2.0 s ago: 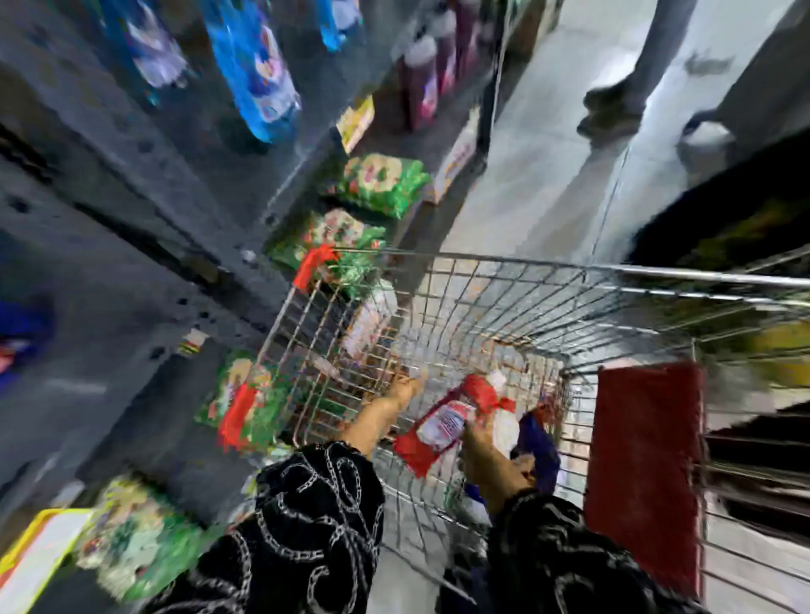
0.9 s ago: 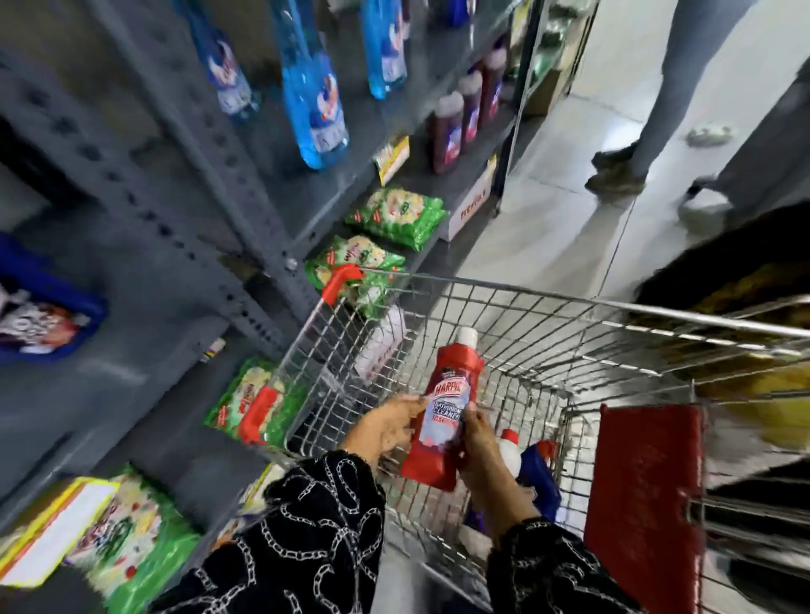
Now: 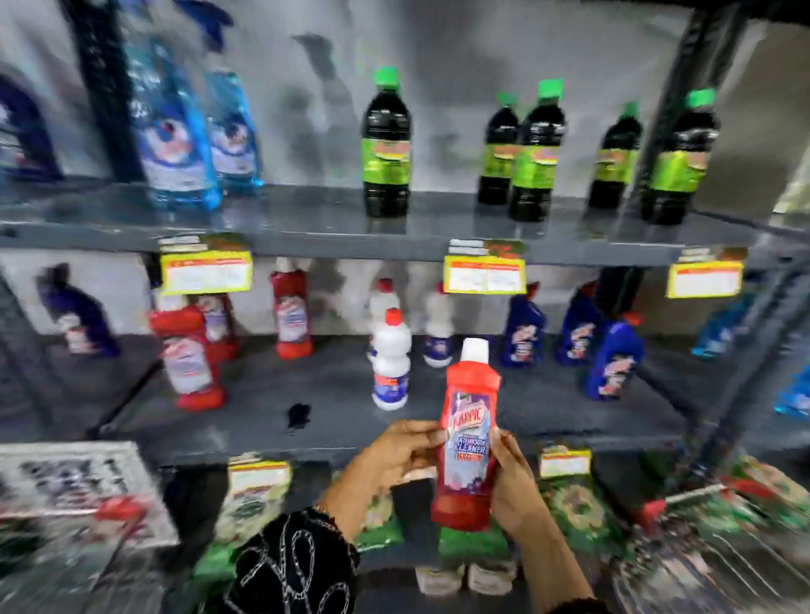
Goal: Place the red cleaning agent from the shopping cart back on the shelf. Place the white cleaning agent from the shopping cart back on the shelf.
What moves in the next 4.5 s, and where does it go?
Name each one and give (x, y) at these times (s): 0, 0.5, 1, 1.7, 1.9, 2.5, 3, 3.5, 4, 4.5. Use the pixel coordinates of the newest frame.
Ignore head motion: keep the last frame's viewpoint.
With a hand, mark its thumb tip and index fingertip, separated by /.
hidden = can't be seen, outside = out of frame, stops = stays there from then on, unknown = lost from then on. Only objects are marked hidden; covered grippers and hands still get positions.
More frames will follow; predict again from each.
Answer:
red Harpic bottle with white cap: (468, 436) (312, 350) (281, 344) (309, 350) stops
white bottle with red cap and blue label: outside outside outside outside outside outside outside outside (719, 458) (509, 361)
left hand: (448, 441)/(455, 435) (301, 368)/(306, 354) (268, 357)/(271, 346) (457, 426)/(461, 430) (594, 462)/(594, 469) outside outside outside (692, 521)/(712, 516) (497, 411)/(495, 399)
right hand: (484, 440)/(475, 440) (323, 342)/(324, 344) (306, 338)/(302, 333) (502, 400)/(490, 394) (635, 450)/(622, 447) outside outside outside (715, 440)/(678, 441) (495, 362)/(498, 355)

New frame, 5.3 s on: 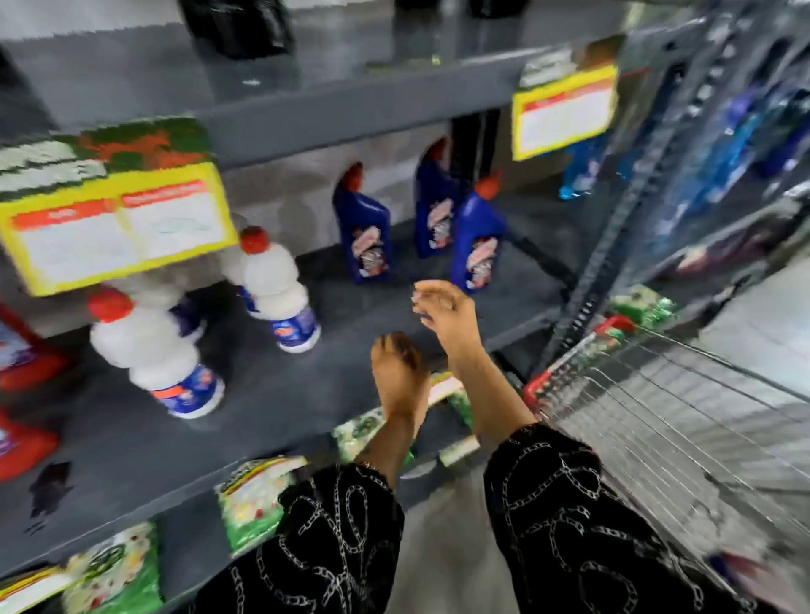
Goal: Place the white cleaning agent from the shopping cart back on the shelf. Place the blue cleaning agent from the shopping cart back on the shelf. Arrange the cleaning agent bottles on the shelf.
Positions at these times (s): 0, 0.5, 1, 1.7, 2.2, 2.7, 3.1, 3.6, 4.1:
white bottle with red cap and blue label: (278, 291) (278, 291) (278, 291) (278, 291) (278, 291) (278, 291) (278, 291) (278, 291) (260, 304)
blue Harpic bottle with angled red cap: (780, 566) (780, 566) (706, 588) (685, 564) (770, 496) (662, 357) (454, 292) (389, 264) (395, 269)
left hand: (405, 353)/(410, 351) (653, 430)/(646, 435) (678, 560)/(673, 571) (673, 541)/(686, 558) (754, 477)/(753, 486) (633, 354)/(646, 349) (431, 301)/(440, 287) (371, 278)/(368, 260) (259, 405)/(265, 402)
right hand: (418, 301)/(414, 293) (703, 424)/(705, 426) (730, 599)/(713, 605) (702, 587)/(695, 581) (805, 505)/(760, 500) (707, 366)/(659, 361) (481, 296)/(464, 289) (410, 269)/(407, 247) (260, 358)/(313, 305)

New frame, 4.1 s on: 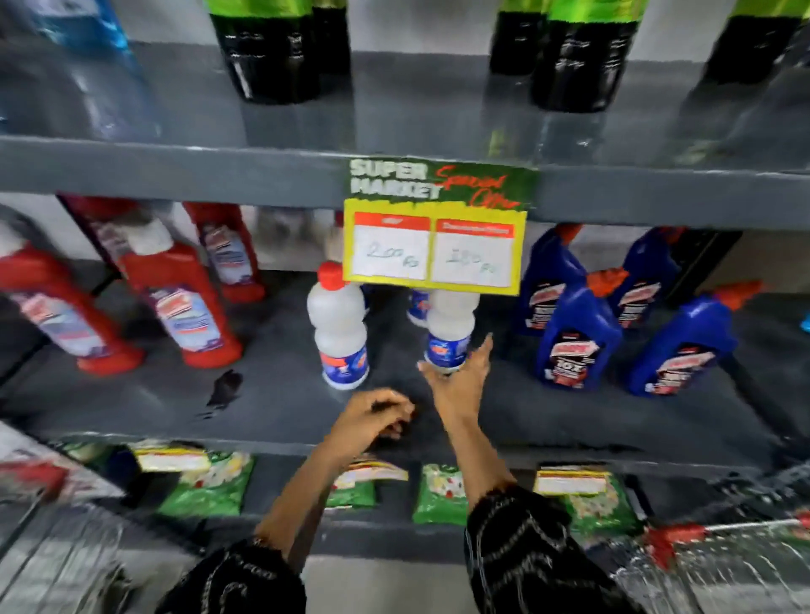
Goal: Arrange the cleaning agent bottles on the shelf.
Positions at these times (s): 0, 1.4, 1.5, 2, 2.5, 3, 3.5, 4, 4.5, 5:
red Harpic bottle with white cap: (181, 299) (163, 307) (170, 303) stops
white bottle with red cap and blue label: (451, 323) (420, 326) (420, 326) (422, 326) (424, 324) (423, 325) (425, 325) (429, 324) (436, 327) (436, 327)
left hand: (406, 410)/(413, 412) (235, 367)/(183, 370) (237, 366)/(185, 368) (237, 366)/(181, 368) (359, 388)/(298, 373) (363, 376)/(332, 362) (364, 374)/(329, 361) (365, 394)/(334, 387) (544, 400)/(538, 352) (570, 368)/(574, 369)
right hand: (419, 366)/(483, 338) (406, 379)/(464, 334) (406, 378)/(461, 337) (406, 380)/(457, 344) (402, 378)/(457, 341) (403, 374)/(454, 338) (401, 374)/(447, 341) (424, 389)/(458, 350) (566, 402)/(609, 372) (571, 401)/(611, 368)

